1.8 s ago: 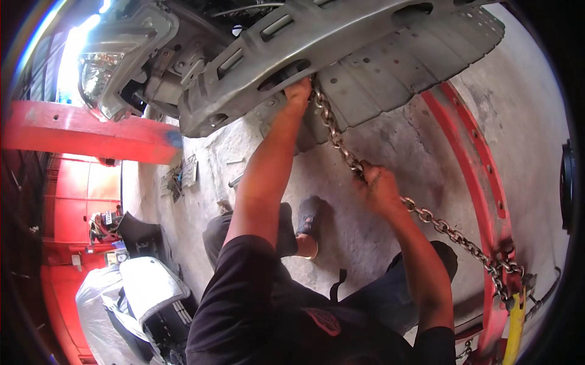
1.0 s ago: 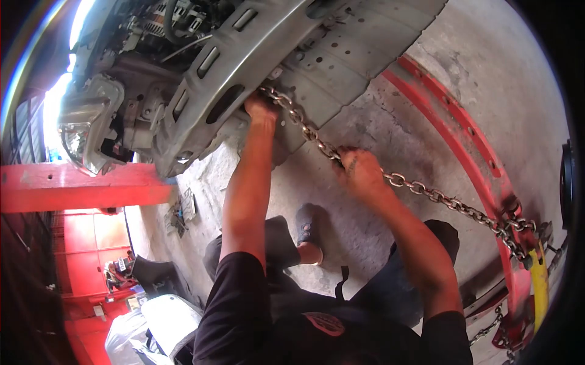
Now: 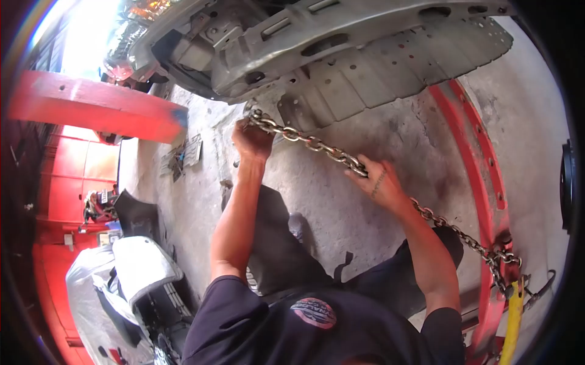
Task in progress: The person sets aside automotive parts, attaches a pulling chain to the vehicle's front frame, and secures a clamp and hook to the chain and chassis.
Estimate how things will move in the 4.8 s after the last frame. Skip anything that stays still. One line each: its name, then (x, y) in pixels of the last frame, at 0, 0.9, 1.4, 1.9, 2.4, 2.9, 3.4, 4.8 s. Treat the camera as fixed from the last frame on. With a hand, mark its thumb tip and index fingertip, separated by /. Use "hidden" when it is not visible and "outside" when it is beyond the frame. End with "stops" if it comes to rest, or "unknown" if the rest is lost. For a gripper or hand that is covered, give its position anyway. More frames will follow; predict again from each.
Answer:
steel pulling chain with hook: (358, 168) (366, 165) (403, 181) (374, 166) (367, 163) (347, 155) (306, 144) (384, 171)
left hand: (246, 116)/(255, 112) (266, 92)/(273, 88) (268, 94)/(278, 92) (274, 100)/(276, 99) (269, 96)/(273, 95) (267, 91)/(269, 90) (230, 87)/(238, 88) (269, 95)/(267, 93)
right hand: (348, 175)/(358, 165) (375, 187)/(390, 172) (508, 271)/(515, 267) unknown

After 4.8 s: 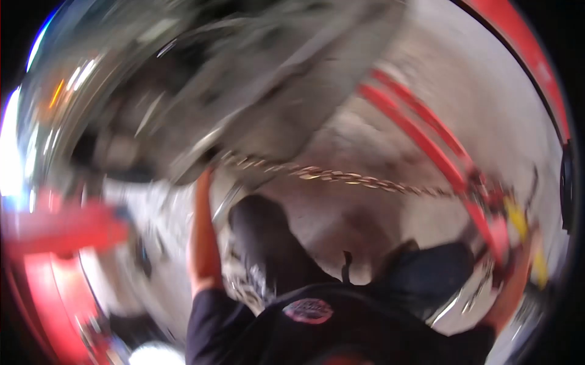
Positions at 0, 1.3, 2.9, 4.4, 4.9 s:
steel pulling chain with hook: (347, 178) (373, 178) (361, 172) (390, 169) (390, 169)
long steel chain with latch hook: (478, 283) (478, 283) (478, 283) (478, 283) (504, 274)
left hand: (205, 158)/(202, 157) (207, 149)/(217, 149) (225, 158)/(221, 161) (389, 331)/(375, 320) (424, 327)/(406, 319)
right hand: (512, 151)/(513, 153) (541, 211)/(538, 220) (540, 210)/(543, 212) (519, 284)/(517, 282) (532, 268)/(529, 270)

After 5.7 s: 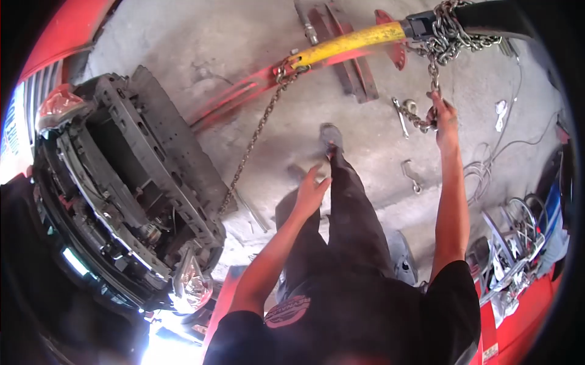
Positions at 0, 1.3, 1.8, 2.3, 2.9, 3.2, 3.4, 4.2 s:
long steel chain with latch hook: (434, 84) (392, 105) (367, 93) (375, 111) (409, 138) (392, 134) (328, 80) outside
rusty pulling clamp with loop: (288, 237) (288, 237) (288, 237) (298, 233) (311, 257) (319, 262) (311, 257) (187, 182)
square clamp plate with nut: hidden hidden (275, 241) hidden hidden hidden (305, 243) (170, 157)
left hand: (329, 182)/(321, 168) (300, 193)/(301, 184) (312, 239)/(314, 240) (309, 234)/(313, 236) (308, 266)/(308, 266) (316, 274)/(315, 274) (306, 269)/(307, 268) (173, 208)/(176, 203)
right hand: (436, 95)/(429, 97) (339, 169)/(336, 172) (337, 148)/(335, 145) (327, 164)/(328, 161) (330, 236)/(332, 235) (299, 289)/(304, 289) (230, 319)/(239, 319) unknown

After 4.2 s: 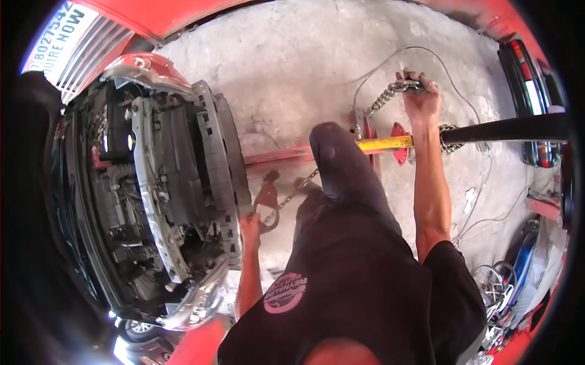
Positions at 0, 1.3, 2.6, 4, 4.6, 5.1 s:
long steel chain with latch hook: (402, 87) (400, 38) (331, 109) (330, 103) (315, 104) (331, 115)
rusty pulling clamp with loop: (267, 201) (295, 33) (282, 73) (284, 101) stops
square clamp plate with nut: (271, 176) (319, 32) hidden (269, 112) stops
left hand: (258, 214)/(255, 212) (300, 9)/(298, 10) (284, 75)/(286, 77) (298, 77)/(300, 81) (292, 105)/(291, 102) (303, 108)/(303, 108)
right hand: (422, 77)/(422, 76) (362, 51)/(356, 51) (310, 100)/(310, 106) (310, 88)/(313, 97) (268, 108)/(265, 112) (281, 98)/(272, 101)

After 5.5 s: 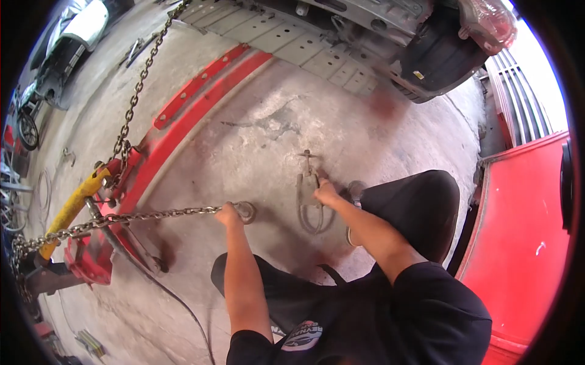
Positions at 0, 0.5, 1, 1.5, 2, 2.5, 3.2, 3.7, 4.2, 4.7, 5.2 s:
long steel chain with latch hook: (155, 215) (146, 208) stops
rusty pulling clamp with loop: (313, 193) (339, 171) (309, 186) (340, 183) (364, 170) (381, 149) (366, 128) (367, 128) (359, 117) (350, 116) (344, 101)
square clamp plate with nut: (307, 154) (324, 119) (311, 126) (357, 132) (383, 117) (400, 99) (390, 80) (395, 81) (391, 71) (388, 66) (392, 60)
left hand: (228, 202)/(229, 205) (252, 176)/(244, 174) (313, 165)/(309, 168) (355, 164)/(343, 163) (385, 145)/(373, 147) (402, 122)/(391, 126) (389, 93)/(376, 97) (388, 95)/(375, 100) (377, 89)/(369, 98) (375, 84)/(365, 89) (360, 71)/(351, 72)
right hand: (314, 192)/(319, 182) (346, 173)/(346, 166) (345, 143)/(345, 140) (366, 121)/(365, 124) (399, 102)/(393, 108) (417, 81)/(411, 90) (398, 72)/(391, 76) (402, 73)/(397, 74) (403, 72)/(389, 72) (393, 71)/(390, 64) (396, 60)/(392, 59)

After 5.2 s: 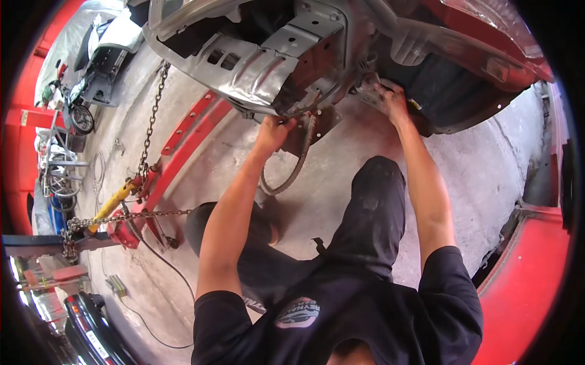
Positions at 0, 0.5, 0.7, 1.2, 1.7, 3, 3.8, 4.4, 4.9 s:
rusty pulling clamp with loop: (297, 144) (297, 135) (295, 138) (300, 136) (296, 135) (296, 134) stops
left hand: (295, 120)/(292, 118) (298, 111)/(295, 107) (293, 113)/(292, 104) (294, 113)/(291, 107) (293, 112)/(293, 101) (293, 112)/(292, 99) (292, 109)/(293, 97) (294, 109)/(296, 103) (297, 106)/(296, 103)
right hand: (376, 85)/(375, 83) (360, 72)/(355, 69) (357, 79)/(353, 74) (355, 83)/(353, 76) (356, 82)/(352, 75) (352, 78)/(350, 70) (351, 79)/(348, 71) (361, 78)/(357, 71) (366, 79)/(360, 72)

